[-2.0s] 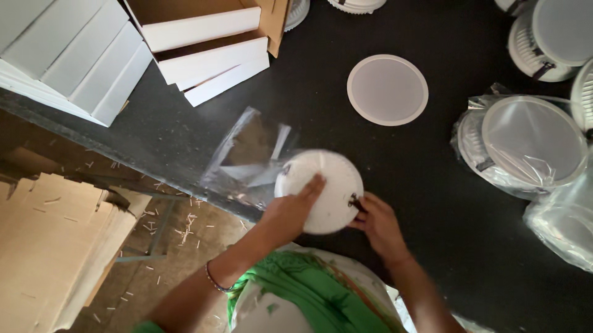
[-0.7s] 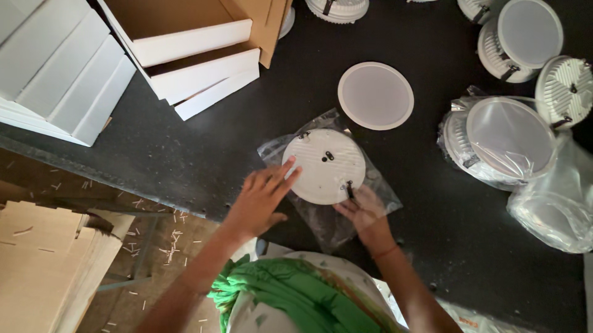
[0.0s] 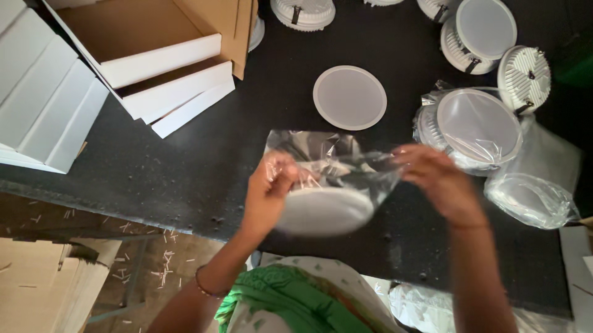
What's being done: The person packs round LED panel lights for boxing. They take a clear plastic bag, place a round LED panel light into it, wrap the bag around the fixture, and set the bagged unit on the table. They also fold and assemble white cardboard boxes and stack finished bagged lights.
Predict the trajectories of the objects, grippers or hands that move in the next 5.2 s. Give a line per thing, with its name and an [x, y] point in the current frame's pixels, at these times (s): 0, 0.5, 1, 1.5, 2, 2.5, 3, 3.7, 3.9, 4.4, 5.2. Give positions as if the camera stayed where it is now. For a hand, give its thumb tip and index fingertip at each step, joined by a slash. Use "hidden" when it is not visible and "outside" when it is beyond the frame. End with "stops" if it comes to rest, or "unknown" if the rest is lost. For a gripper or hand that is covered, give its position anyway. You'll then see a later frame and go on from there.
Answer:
round white LED panel light: [322, 209] [317, 227] [331, 229] [322, 231] [318, 230] [331, 233] [500, 121] [488, 120] stops
clear plastic bag: [324, 185] [317, 210] [331, 220] [321, 225] [318, 226] [333, 227] [500, 121] [488, 120] stops
pile of clear plastic bags: [536, 178] [536, 178] [536, 178] [536, 178] [536, 178] [536, 178] [536, 178] [536, 178] [534, 171] [542, 177] [549, 177]
left hand: [294, 171]/[293, 173] [292, 178]/[291, 179] [330, 183]/[322, 171] [327, 194]/[320, 180] [300, 202]/[314, 200] [315, 193]/[315, 176] [336, 202]/[338, 181] [374, 218]/[377, 207] [398, 224]/[403, 215] [407, 229]/[411, 221] [496, 225]/[516, 202]
right hand: [420, 158]/[405, 158] [336, 197]/[321, 190] [330, 197]/[324, 184] [332, 193]/[330, 187] [328, 193]/[330, 193] [349, 216]/[357, 206] [471, 154]/[477, 152] [512, 200]/[523, 192] [509, 195]/[512, 193] [531, 176]/[530, 177] [533, 163]/[531, 171]

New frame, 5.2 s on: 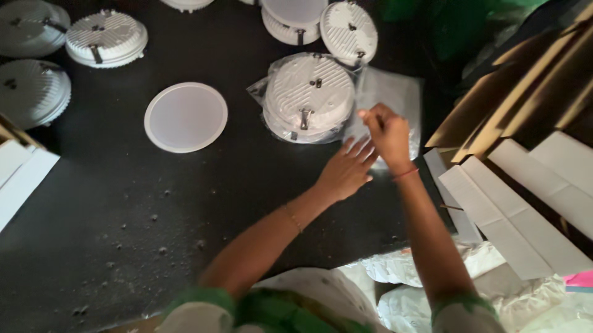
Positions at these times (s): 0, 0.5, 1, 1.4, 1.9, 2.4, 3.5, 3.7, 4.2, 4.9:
round white LED panel light: [185, 117] [185, 117] [185, 117] [185, 117] [185, 117] [185, 117] [185, 117] [185, 117] [222, 105] [196, 217]
clear plastic bag: [387, 120] [328, 192] [255, 201] [156, 193] [107, 215] [105, 201] [78, 208] [96, 225] [107, 225] [104, 226]
left hand: [369, 177]/[375, 150] [373, 176]/[380, 152] [133, 148]/[185, 141] [162, 182]/[157, 169] [46, 201]/[37, 197] [30, 217]/[45, 220] [86, 277]/[82, 228] [124, 258]/[114, 233] [141, 241]/[135, 208] [172, 252]/[168, 215]
right hand: [363, 113]/[367, 120] [373, 223]/[377, 225] [308, 131]/[313, 150] [182, 202]/[179, 174] [142, 178]/[140, 169] [151, 154]/[154, 160] [167, 212]/[145, 196] [202, 158]/[192, 139] [252, 84]/[251, 79] [240, 187]/[234, 188]

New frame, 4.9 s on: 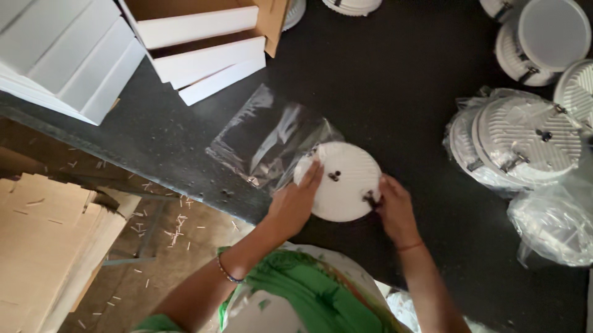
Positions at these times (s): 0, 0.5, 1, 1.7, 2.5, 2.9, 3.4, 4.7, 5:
round white LED panel light: [338, 181] [322, 171] [332, 179] [314, 158] [324, 149] [328, 215] [325, 220] [320, 222] [330, 220]
clear plastic bag: [271, 143] [277, 133] [299, 141] [316, 165] [327, 157] [337, 192] [327, 206] [323, 218] [330, 215]
left hand: [303, 196]/[320, 165] [309, 202]/[333, 177] [314, 197]/[341, 170] [303, 249]/[339, 217] [313, 163]/[319, 159] [308, 157]/[309, 167] [318, 169]/[324, 162] [314, 194]/[332, 188] [326, 202]/[335, 181]
right hand: [381, 179]/[371, 175] [361, 187]/[358, 177] [371, 196]/[368, 184] [358, 176]/[355, 168] [406, 210]/[385, 201] [365, 186]/[349, 177] [343, 187]/[337, 172] [340, 179]/[336, 181] [341, 180]/[338, 182]

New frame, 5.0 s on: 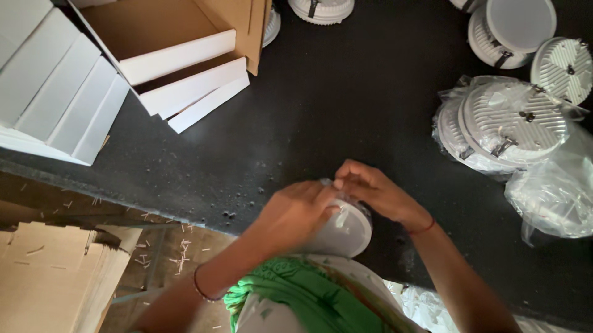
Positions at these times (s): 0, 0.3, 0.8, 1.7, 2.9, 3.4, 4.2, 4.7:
round white LED panel light: [334, 228] [331, 230] [501, 108] [403, 87] stops
clear plastic bag: [334, 222] [331, 225] [500, 110] [402, 85] stops
round white LED panel light: [562, 71] [562, 71] [562, 71] [562, 71] [576, 60] [448, 118] [360, 186] [360, 186]
clear plastic bag: hidden hidden hidden hidden hidden hidden [550, 210] [433, 191]
left hand: [327, 210]/[333, 188] [325, 196]/[325, 177] [333, 178]/[327, 159] [317, 177]/[317, 176] [315, 199]/[314, 196] [314, 188]/[315, 179] [339, 174]/[339, 169] [406, 188]/[411, 165]
right hand: [339, 186]/[337, 188] [343, 214]/[352, 201] [532, 137]/[548, 132] [461, 120]/[468, 108] outside [456, 142]/[470, 114] [509, 222]/[539, 219] [423, 199]/[426, 189]

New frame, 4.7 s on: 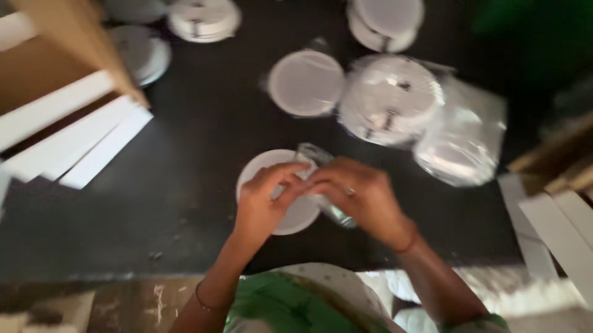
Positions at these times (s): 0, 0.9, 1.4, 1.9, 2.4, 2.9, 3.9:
round white LED panel light: [279, 191] [279, 191] [279, 191] [279, 191] [279, 191] [279, 191] [304, 194]
clear plastic bag: [324, 183] [239, 191] [224, 202] [231, 209] [170, 131] [196, 134] [212, 153]
left hand: [305, 185]/[299, 163] [181, 181]/[183, 180] [173, 183]/[172, 182] [151, 171]/[164, 174] [109, 115]/[95, 122] [190, 185]/[193, 157] [238, 201]/[245, 164]
right hand: [315, 193]/[312, 184] [278, 166]/[276, 163] [262, 167]/[258, 165] [264, 160]/[260, 157] [239, 93]/[207, 84] [276, 219]/[269, 184] [343, 180]/[331, 179]

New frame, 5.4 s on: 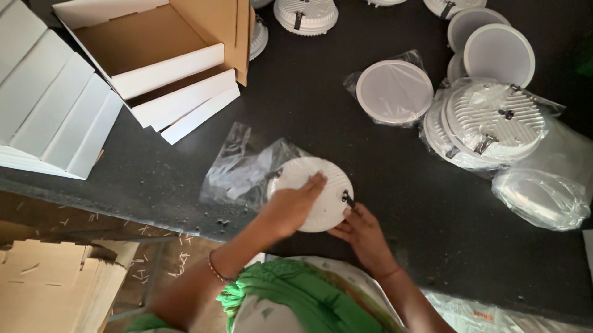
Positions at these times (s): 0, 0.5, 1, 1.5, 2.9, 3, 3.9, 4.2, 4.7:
round white LED panel light: [310, 194] [329, 188] [353, 177] [341, 171] [349, 204] [349, 229] [354, 239] stops
clear plastic bag: [248, 168] [279, 167] [349, 169] [335, 157] [361, 190] [357, 214] [358, 230] [358, 231] [353, 234]
left hand: [303, 206]/[321, 179] [331, 212]/[361, 183] [346, 241]/[387, 219] [342, 233]/[375, 207] [337, 189]/[330, 181] [340, 198]/[334, 193] [354, 192]/[354, 184] [345, 186]/[349, 175] [391, 227]/[382, 212]
right hand: [348, 212]/[341, 206] [363, 214]/[357, 208] [356, 220]/[352, 215] [358, 213]/[358, 198] [452, 185]/[448, 176] [397, 201]/[381, 186] [368, 213]/[362, 209] [374, 220]/[380, 214] [372, 213]/[361, 204]

